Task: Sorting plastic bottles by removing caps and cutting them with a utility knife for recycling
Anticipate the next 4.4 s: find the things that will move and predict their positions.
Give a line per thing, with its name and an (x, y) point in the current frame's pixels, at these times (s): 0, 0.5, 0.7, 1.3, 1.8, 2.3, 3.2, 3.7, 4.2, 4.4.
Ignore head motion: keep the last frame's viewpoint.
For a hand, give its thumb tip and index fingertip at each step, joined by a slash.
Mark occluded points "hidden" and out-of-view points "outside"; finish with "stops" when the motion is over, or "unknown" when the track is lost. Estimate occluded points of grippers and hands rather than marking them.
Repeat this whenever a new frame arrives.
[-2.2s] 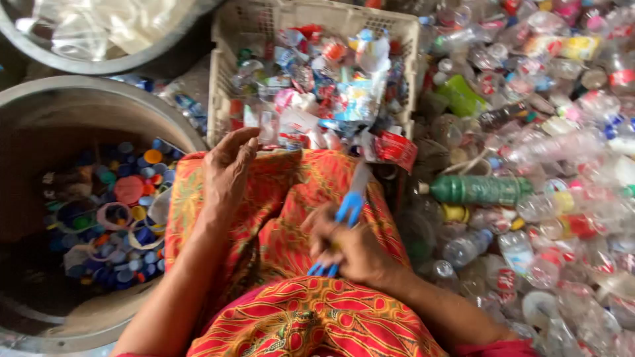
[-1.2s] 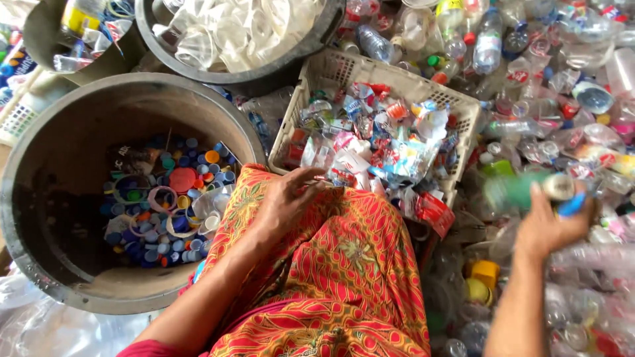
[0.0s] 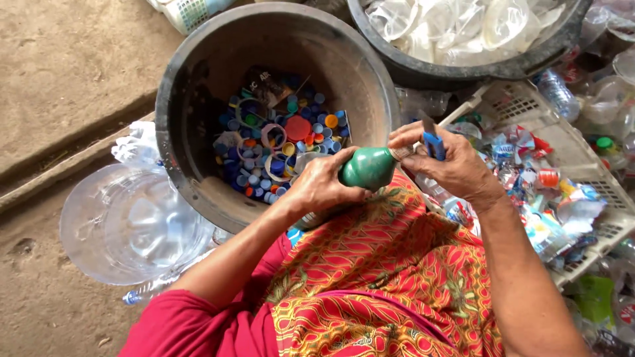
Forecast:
blue utility knife: (433, 142) (395, 112) (381, 111) (359, 90) (328, 120) (303, 101) (513, 184) (529, 336) (558, 292) (573, 340)
green plastic bottle: (349, 178) (321, 153) (305, 148) (263, 114) (272, 100) (223, 12) hidden hidden hidden hidden
white bottle cap: (401, 151) (364, 125) (349, 121) (329, 94) (304, 126) (284, 150) hidden hidden hidden hidden
small clear bottle with blue cap: hidden hidden hidden hidden hidden hidden hidden (575, 273) (573, 281) outside
left hand: (368, 196)/(362, 150) (341, 176)/(328, 133) (331, 174)/(316, 130) (288, 147)/(271, 103) (292, 135)/(263, 83) (236, 20)/(208, 9) (400, 158)/(406, 140) (432, 181)/(440, 168) (419, 196)/(421, 181) (418, 194)/(429, 178)
right hand: (398, 164)/(394, 145) (368, 124)/(376, 125) (367, 140)/(352, 117) (347, 115)/(335, 77) (304, 125)/(305, 101) (288, 87)/(296, 96) (505, 164)/(496, 155) (540, 319)/(542, 317) (547, 281)/(548, 293) outside/(615, 343)

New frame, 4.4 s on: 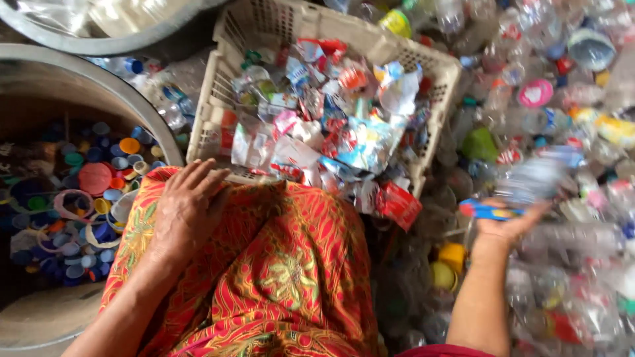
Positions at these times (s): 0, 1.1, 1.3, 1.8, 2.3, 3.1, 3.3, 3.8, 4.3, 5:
blue utility knife: (490, 211) (457, 248) (440, 254) (443, 268) (464, 229) (301, 228) (291, 204) (113, 127) (6, 102) outside
large crumpled clear bottle: hidden (427, 253) (427, 253) (419, 279) (417, 194) (184, 119) (165, 118) (39, 210) (14, 221) outside
pale blue bottle cap: hidden hidden hidden hidden (390, 330) (295, 208) (278, 192) (105, 153) (18, 132) outside
faded stained bottle label: hidden hidden hidden hidden (426, 133) (93, 89) (60, 94) outside outside outside
left hand: (225, 195)/(225, 172) (211, 172)/(208, 159) (220, 171)/(218, 156) (230, 182)/(231, 172) (270, 203)/(265, 152) (129, 113)/(139, 114) (94, 142)/(76, 121) (86, 213)/outside (46, 212)/outside outside
right hand: (537, 201)/(524, 193) (440, 249)/(465, 237) (432, 261)/(442, 254) (425, 268)/(431, 274) (448, 251)/(429, 189) (239, 231)/(275, 169) (222, 202)/(260, 171) (62, 134)/(105, 142) outside/(40, 122) outside

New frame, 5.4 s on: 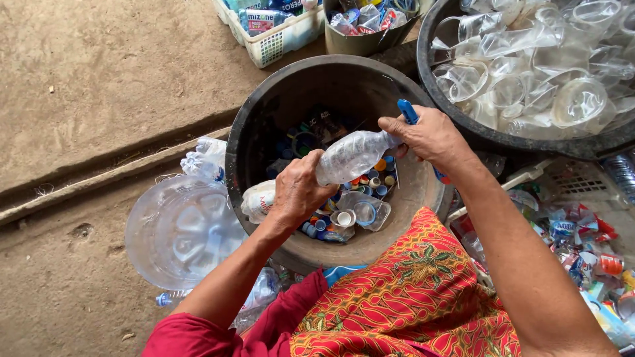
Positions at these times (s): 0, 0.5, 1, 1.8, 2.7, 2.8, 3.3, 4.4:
blue utility knife: (411, 117) (446, 120) (334, 155) (357, 137) (387, 182) (395, 200) (395, 155) hidden
large crumpled clear bottle: (322, 173) (313, 143) (280, 100) (297, 101) (326, 101) (331, 90) (329, 76) (381, 135)
pale blue bottle cap: (394, 137) (415, 114) hidden hidden hidden hidden hidden hidden
faded stained bottle label: (270, 198) (308, 188) (303, 152) (320, 152) (340, 158) (347, 149) (360, 145) (384, 208)
left hand: (335, 186)/(326, 155) (319, 157)/(311, 131) (291, 104)/(274, 94) (294, 93)/(283, 87) (303, 84)/(299, 81) (307, 76)/(299, 70) (352, 89)/(326, 71) (352, 113)/(373, 99)
right hand: (380, 124)/(395, 136) (413, 124)/(421, 98) (333, 164)/(338, 162) (325, 143)/(347, 117) (384, 172)/(388, 173) (394, 162)/(398, 164) (367, 152)/(397, 121) (393, 186)/(394, 189)

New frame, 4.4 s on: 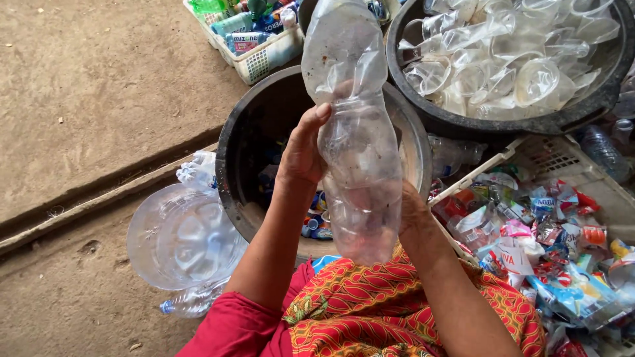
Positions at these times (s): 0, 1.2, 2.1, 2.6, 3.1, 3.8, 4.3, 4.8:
blue utility knife: hidden (553, 266) outside outside outside outside outside outside
large crumpled clear bottle: (355, 129) (464, 160) outside outside hidden hidden hidden hidden
faded stained bottle label: (382, 203) (553, 220) hidden hidden (593, 266) stops
left hand: (323, 111)/(344, 96) (442, 159)/(447, 160) outside outside outside outside outside outside
right hand: (388, 180)/(390, 183) (540, 246)/(562, 257) outside outside outside outside outside outside

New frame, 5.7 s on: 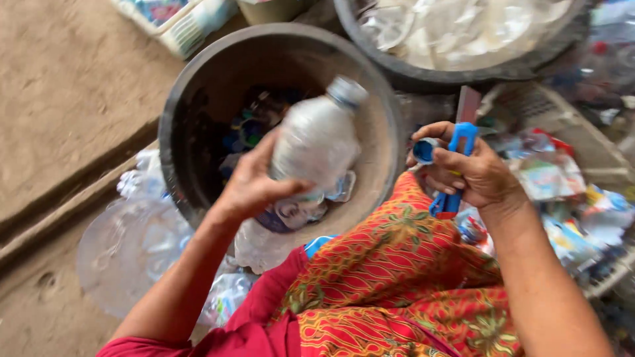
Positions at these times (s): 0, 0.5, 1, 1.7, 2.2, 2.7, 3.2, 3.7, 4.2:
blue utility knife: (458, 154) (349, 162) (359, 181) (379, 156) (402, 134) (389, 142) (408, 145) (369, 164) (388, 156)
large clear Crystalin bottle: (303, 169) (263, 165) (303, 164) (296, 128) (322, 152) (320, 156) (294, 149) (317, 138) (309, 119)
blue and white Crystalin label: (290, 208) (266, 196) (300, 203) (305, 166) (328, 174) (333, 164) (355, 149) (337, 145) (359, 109)
left hand: (313, 190)/(300, 130) (255, 156)/(256, 122) (274, 144)/(294, 119) (293, 123)/(271, 92) (303, 121)/(301, 97) (314, 136)/(294, 106) (252, 126)/(274, 118) (308, 125)/(284, 86) (348, 165)/(293, 107)
right hand: (434, 154)/(419, 131) (325, 144)/(313, 132) (341, 163)/(337, 152) (362, 139)/(361, 136) (378, 119)/(387, 117) (359, 128)/(359, 123) (390, 130)/(395, 132) (337, 157)/(345, 130) (338, 154)/(362, 136)

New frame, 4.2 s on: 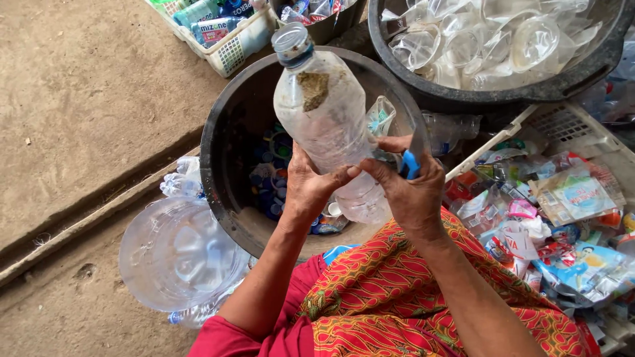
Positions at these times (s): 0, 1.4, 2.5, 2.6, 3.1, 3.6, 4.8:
blue utility knife: (409, 165) (512, 244) (550, 210) (537, 215) (538, 214) outside outside
large clear Crystalin bottle: (332, 129) (425, 155) (455, 197) (454, 198) (450, 199) (623, 273) hidden
blue and white Crystalin label: (380, 119) hidden (579, 216) stops
left hand: (370, 173)/(318, 119) (433, 187)/(415, 129) (487, 207)/(477, 165) (489, 205)/(476, 164) (483, 207)/(474, 166) outside outside
right hand: (360, 162)/(383, 145) (517, 251)/(508, 235) (550, 218)/(545, 215) (534, 220)/(533, 217) (538, 222)/(536, 216) outside outside

